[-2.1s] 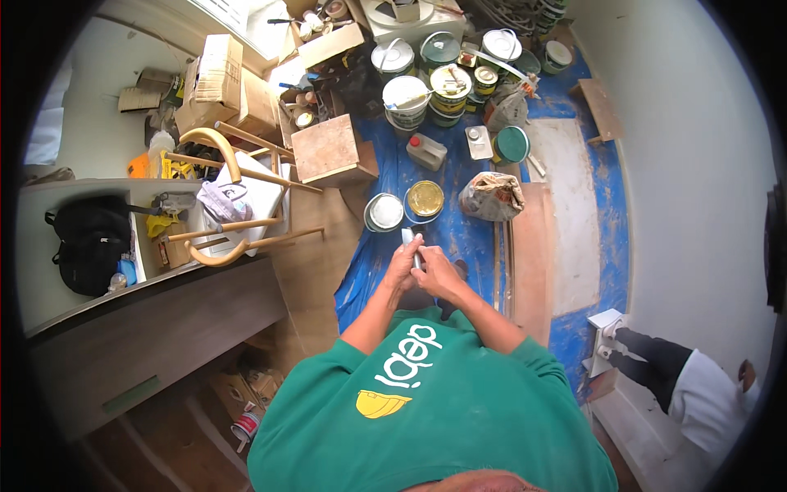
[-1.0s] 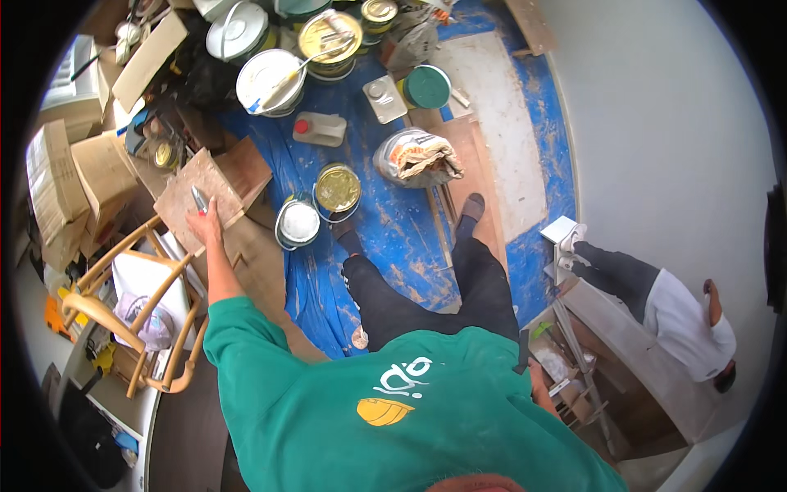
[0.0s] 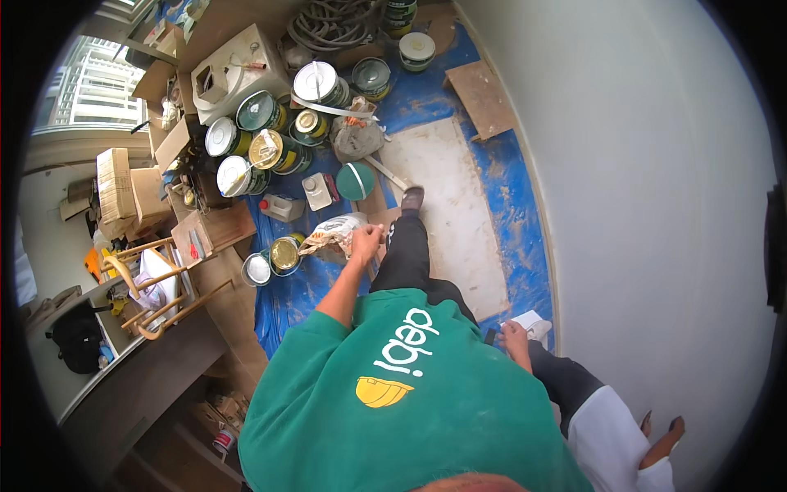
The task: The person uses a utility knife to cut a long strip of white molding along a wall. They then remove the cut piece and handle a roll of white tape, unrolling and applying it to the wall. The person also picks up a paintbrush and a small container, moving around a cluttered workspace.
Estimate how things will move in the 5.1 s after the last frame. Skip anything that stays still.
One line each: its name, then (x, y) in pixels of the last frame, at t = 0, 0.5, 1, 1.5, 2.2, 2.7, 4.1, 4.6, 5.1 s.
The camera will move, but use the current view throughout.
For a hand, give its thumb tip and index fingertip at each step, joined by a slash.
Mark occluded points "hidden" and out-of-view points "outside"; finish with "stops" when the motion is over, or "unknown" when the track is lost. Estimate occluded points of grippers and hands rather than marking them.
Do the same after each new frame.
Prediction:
long white flexible edging strip: (337, 112) (337, 112) (341, 111) outside (602, 78) (665, 136) (696, 153) (675, 139) (657, 115)
left hand: (380, 226)/(381, 233) (334, 133)/(329, 144) (314, 115)/(314, 120) outside outside outside (658, 52)/(651, 51) (654, 57)/(649, 58) (650, 55)/(644, 54)
right hand: (505, 326)/(505, 323) (530, 247)/(529, 250) (542, 237)/(540, 242) (527, 100)/(523, 94) (625, 237)/(621, 237) (644, 319)/(639, 323) (706, 345)/(703, 348) (713, 290)/(716, 292) (680, 188)/(676, 184)

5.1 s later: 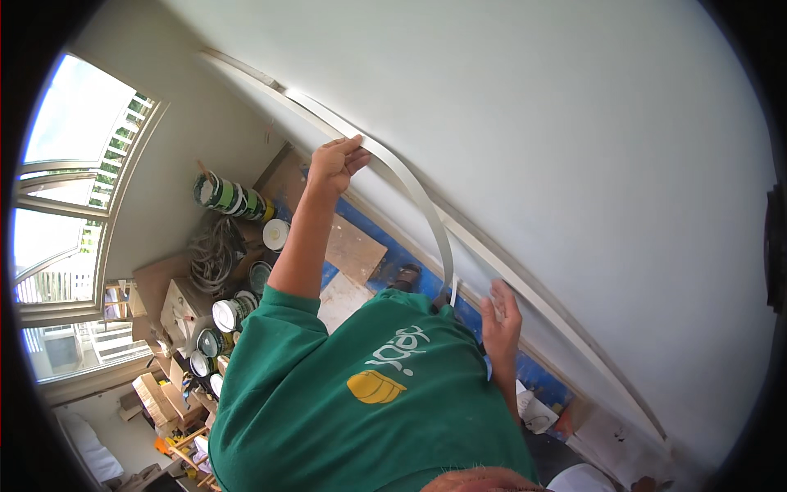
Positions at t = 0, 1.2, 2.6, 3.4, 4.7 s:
long white flexible edging strip: (424, 203) (377, 148) (411, 181) (474, 237) (446, 208)
left hand: (357, 137)/(357, 140) (301, 112)/(297, 101) (312, 105)/(305, 113) (310, 105)/(301, 112) (308, 113)/(307, 116)
right hand: (490, 297)/(497, 280) (497, 255)/(504, 244) (482, 240)/(493, 237) (475, 294)/(480, 291) (558, 305)/(559, 314)

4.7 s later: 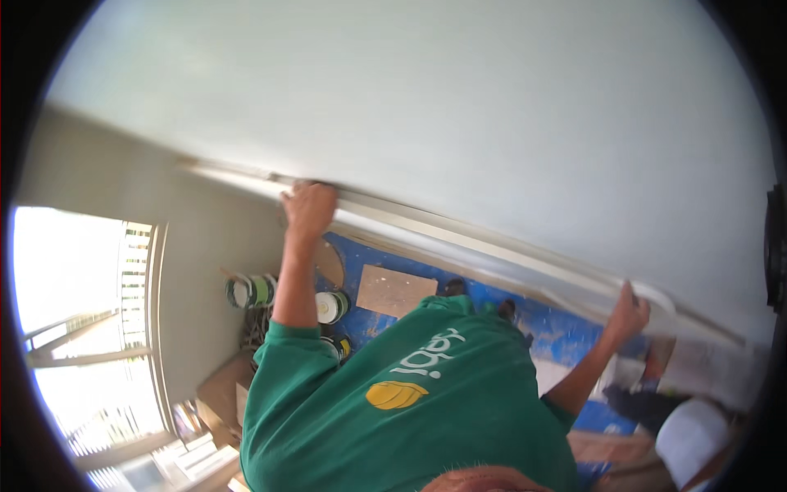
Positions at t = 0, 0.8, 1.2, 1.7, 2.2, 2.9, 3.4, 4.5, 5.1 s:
long white flexible edging strip: (504, 241) (469, 230) (456, 228) (511, 246) (554, 263) (597, 274) (598, 275) (607, 276) (652, 293)
left hand: (324, 197)/(322, 199) (307, 191)/(300, 187) (281, 187)/(283, 190) (289, 190)/(285, 189) (332, 194)/(324, 188) (574, 302)/(590, 272) (576, 298)/(589, 268) (580, 288)/(577, 272) (582, 284)/(583, 272)
right hand: (627, 280)/(629, 287) (634, 282)/(634, 287) (634, 282)/(632, 292) (630, 283)/(632, 289) (624, 284)/(623, 291) (624, 281)/(619, 293) (621, 280)/(619, 290) (671, 304)/(665, 313) (699, 316)/(697, 323)

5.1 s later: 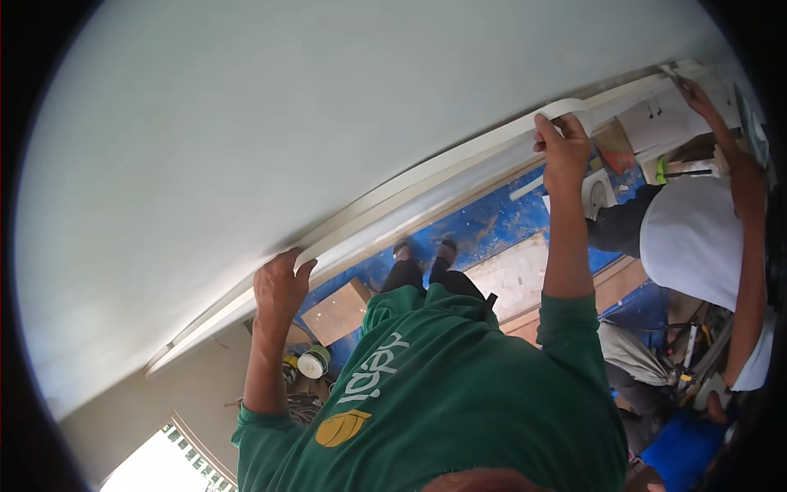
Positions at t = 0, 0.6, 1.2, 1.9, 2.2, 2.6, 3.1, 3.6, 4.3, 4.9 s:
long white flexible edging strip: (400, 183) (398, 187) (439, 166) (526, 116) (518, 120) (537, 114) (532, 119) stops
left hand: (310, 261)/(300, 252) (314, 265)/(301, 249) (508, 173)/(504, 136) (496, 155)/(487, 141) (498, 154)/(490, 138) (491, 158)/(485, 141) (493, 158)/(486, 139) (520, 163)/(506, 135) (610, 119)/(601, 94) (598, 123)/(591, 109)
right hand: (537, 116)/(544, 126) (525, 119)/(534, 127) (524, 116)/(534, 121) (603, 80)/(606, 90) (633, 69)/(637, 73) (639, 67)/(641, 69) (629, 74)/(635, 75) (632, 74)/(640, 77) (628, 77)/(633, 82) (652, 66)/(652, 69)

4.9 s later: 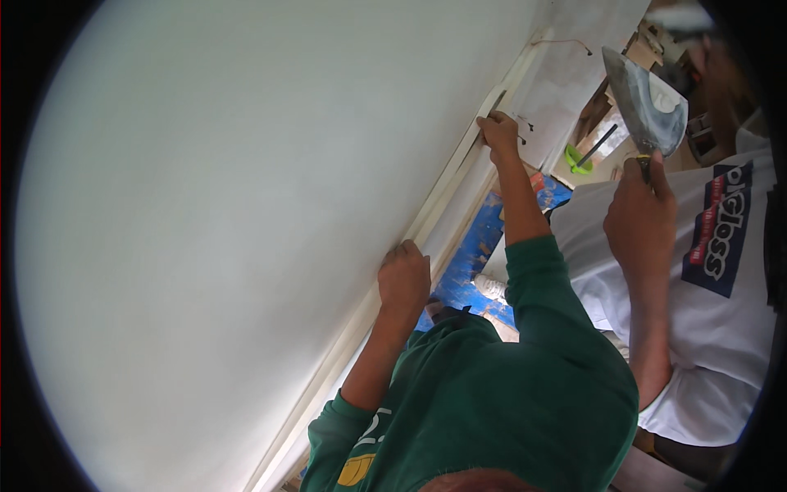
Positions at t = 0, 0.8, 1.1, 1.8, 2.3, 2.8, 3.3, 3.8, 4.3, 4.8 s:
long white flexible edging strip: (366, 305) (364, 315) (363, 317) (366, 322) (370, 320) (367, 321) (367, 313) (360, 324) (377, 295) (385, 285)
left hand: (428, 262)/(411, 257) (420, 271)/(406, 267) (419, 275)/(406, 273) (422, 276)/(412, 277) (422, 270)/(411, 273) (421, 270)/(409, 270) (426, 271)/(410, 261) (418, 277)/(404, 260) (447, 244)/(432, 226) (477, 250)/(468, 233)
right hand: (476, 117)/(478, 118) (477, 130)/(483, 122) (483, 127)/(489, 122) (492, 133)/(492, 127) (437, 204)/(451, 201) (463, 164)/(469, 159) (487, 120)/(491, 111) (489, 115)/(490, 107) (480, 143)/(472, 132) (486, 139)/(477, 132)

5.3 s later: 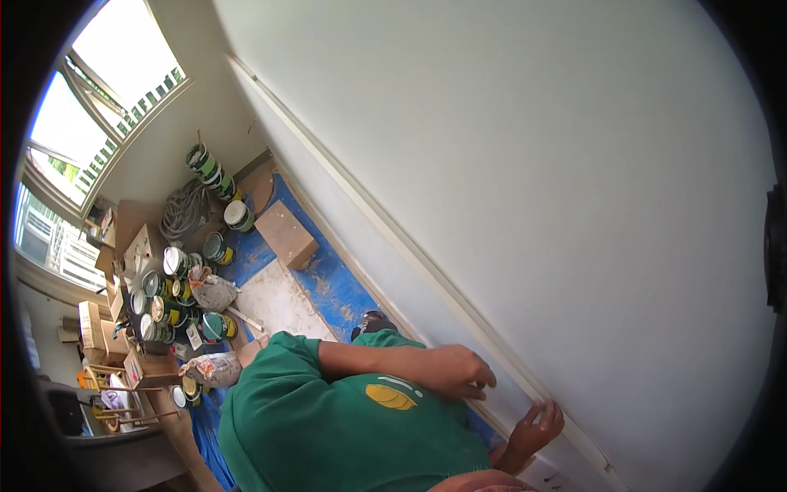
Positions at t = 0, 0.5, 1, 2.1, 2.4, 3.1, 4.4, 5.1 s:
long white flexible edging strip: (412, 250) (365, 192) (353, 182) (307, 136) (324, 157) (413, 262) (482, 351) (478, 343)
left hand: (475, 394)/(485, 385) (348, 167)/(343, 162) (322, 145)/(315, 151) (269, 96)/(271, 96) (277, 99)/(277, 93) unknown
right hand: (542, 405)/(548, 403) (505, 354)/(510, 359) (434, 282)/(443, 287) (402, 235)/(414, 254) (403, 257)/(409, 268) (509, 368)/(515, 379) (595, 470)/(602, 475) (598, 466)/(600, 472)

